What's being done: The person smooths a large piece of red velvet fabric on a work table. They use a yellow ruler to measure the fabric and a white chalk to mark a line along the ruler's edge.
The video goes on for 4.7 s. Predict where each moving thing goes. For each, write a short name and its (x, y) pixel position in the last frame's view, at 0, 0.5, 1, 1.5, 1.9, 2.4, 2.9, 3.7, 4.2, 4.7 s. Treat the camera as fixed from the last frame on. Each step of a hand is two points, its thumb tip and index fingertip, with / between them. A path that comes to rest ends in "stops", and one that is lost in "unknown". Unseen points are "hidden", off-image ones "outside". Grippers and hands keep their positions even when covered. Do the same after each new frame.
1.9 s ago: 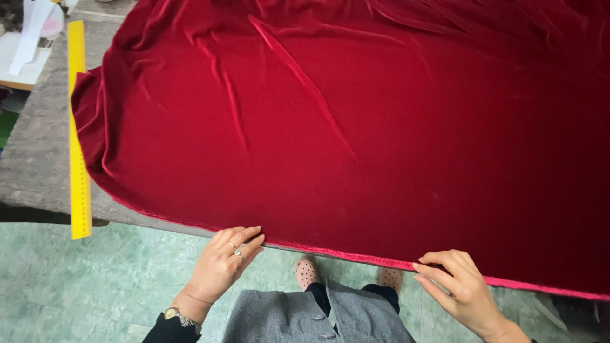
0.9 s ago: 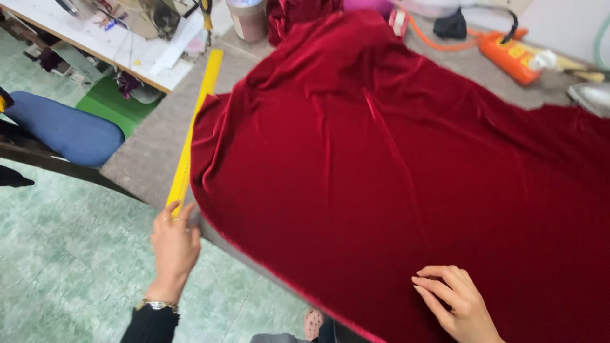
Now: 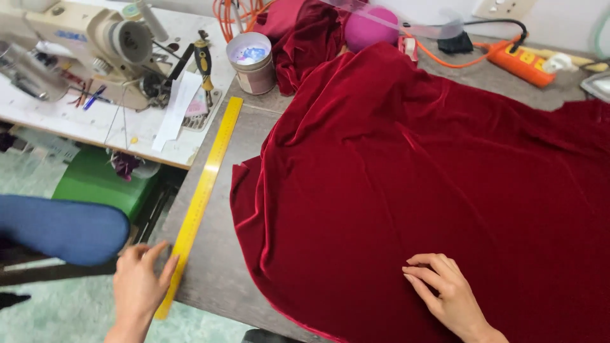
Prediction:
large red velvet fabric: (419, 205) (451, 220) (444, 216) (438, 217) (421, 219) (429, 224) (431, 230) (443, 225) (447, 208) (456, 216)
left hand: (177, 258)/(165, 240) (247, 169)/(240, 161) (199, 185)/(192, 185) (164, 201)/(163, 197) (146, 231)/(151, 222) (236, 266)/(237, 250) (252, 319)/(256, 303) (264, 206)/(264, 207) (292, 114)/(294, 110) (311, 120)/(302, 110)
right hand: (409, 280)/(403, 271) (409, 310)/(405, 294) (440, 339)/(433, 320) outside/(431, 332) outside/(429, 334) outside/(414, 337) outside (450, 341)/(448, 322) (426, 243)/(420, 232) (427, 227)/(421, 218)

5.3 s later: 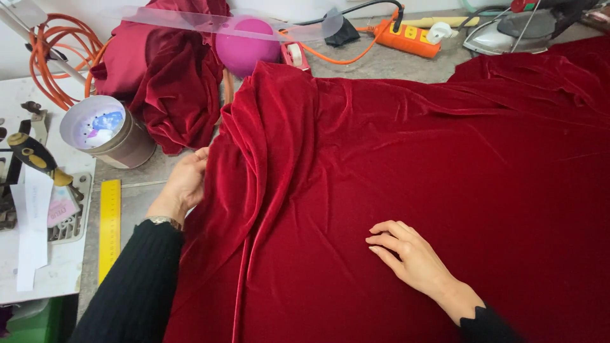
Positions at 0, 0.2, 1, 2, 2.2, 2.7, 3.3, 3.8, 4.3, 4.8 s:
large red velvet fabric: (400, 210) (403, 212) (399, 218) (364, 209) (361, 217) (368, 206) (384, 208) (392, 202) (390, 199) (387, 189)
left hand: (221, 164)/(224, 149) (230, 165)/(230, 154) (169, 134)/(169, 103) (91, 262)/(87, 245) (185, 219)/(191, 199) (180, 204)/(167, 182) (244, 195)/(235, 166) (226, 192)/(225, 166) (279, 163)/(271, 147) (271, 159)/(275, 148)
right hand: (374, 250)/(367, 243) (375, 250)/(368, 241) (373, 249)/(365, 240) (464, 120)/(459, 111) (450, 120)/(443, 112) (531, 106)/(515, 106) (552, 123)/(541, 109) (568, 103)/(561, 99) (530, 105)/(515, 92) (516, 87)/(515, 78)

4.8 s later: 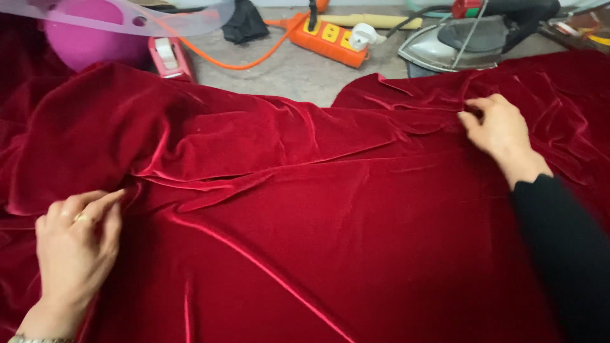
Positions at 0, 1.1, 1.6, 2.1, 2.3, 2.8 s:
large red velvet fabric: (315, 219) (317, 221) (305, 239) (329, 240) (360, 237) (390, 216)
right hand: (459, 116)/(460, 103) (527, 303)/(544, 280) (535, 334)/(552, 306) (608, 285)/(603, 260) (588, 219)/(579, 197) (546, 155)/(537, 136)

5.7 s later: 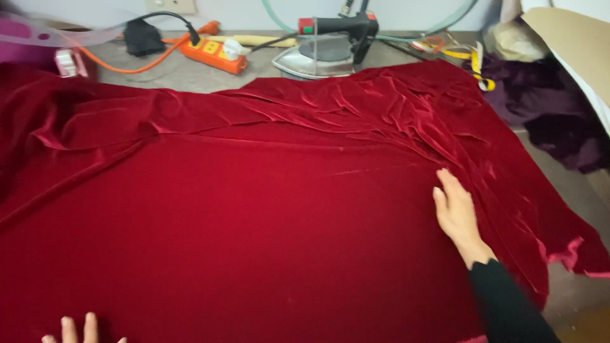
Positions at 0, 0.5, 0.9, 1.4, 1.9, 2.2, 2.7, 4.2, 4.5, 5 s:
large red velvet fabric: (257, 210) (232, 215) (185, 230) (170, 227) (193, 227) (202, 227) (211, 218) (231, 196) stops
right hand: (439, 190)/(440, 172) (408, 170)/(411, 154) (379, 168)/(384, 151) (237, 245)/(250, 221) (198, 284)/(217, 252) (200, 283)/(218, 252) (213, 279)/(228, 250) (272, 323)/(291, 290) (310, 308)/(327, 278) (421, 287)/(424, 264)

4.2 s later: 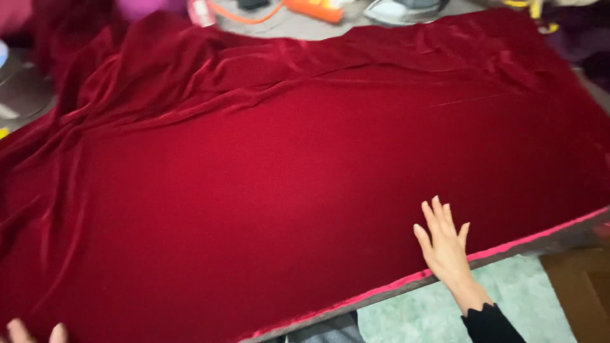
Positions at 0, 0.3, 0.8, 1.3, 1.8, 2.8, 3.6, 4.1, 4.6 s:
large red velvet fabric: (286, 162) (286, 162) (286, 162) (354, 149) (431, 151) (438, 157) (432, 158) (432, 162) (434, 163)
right hand: (417, 227)/(423, 203) (447, 212)/(451, 191) (531, 192)/(525, 177) (575, 214)/(560, 205) (581, 217)/(570, 202) (580, 240)/(567, 208) (580, 239)/(566, 211) (580, 239)/(568, 217) (580, 238)/(568, 217)

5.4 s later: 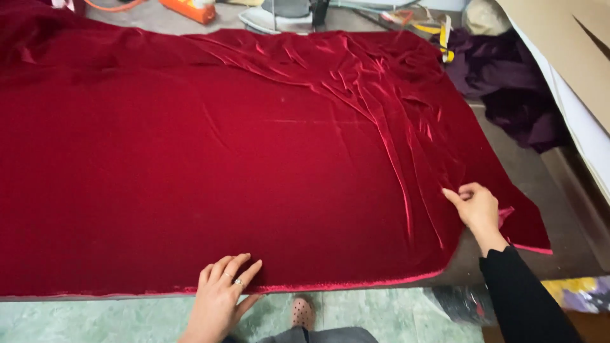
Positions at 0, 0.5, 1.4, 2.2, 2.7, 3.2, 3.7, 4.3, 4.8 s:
large red velvet fabric: (224, 157) (224, 156) (221, 160) (198, 170) (171, 168) (149, 172) (125, 178) (113, 182) (99, 181)
left hand: (261, 292)/(259, 262) (261, 292)/(259, 262) (257, 296)/(255, 265) (150, 303)/(142, 274) (119, 303)/(114, 273) (93, 304)/(95, 278) (93, 304)/(94, 277) (94, 301)/(95, 279) (59, 307)/(56, 275)
right hand: (446, 191)/(461, 191) (461, 202)/(471, 205) (354, 281)/(350, 269) (290, 305)/(282, 272) (242, 309)/(235, 268) (235, 305)/(230, 269) (238, 301)/(231, 270) (236, 301)/(230, 271) (182, 308)/(178, 269)

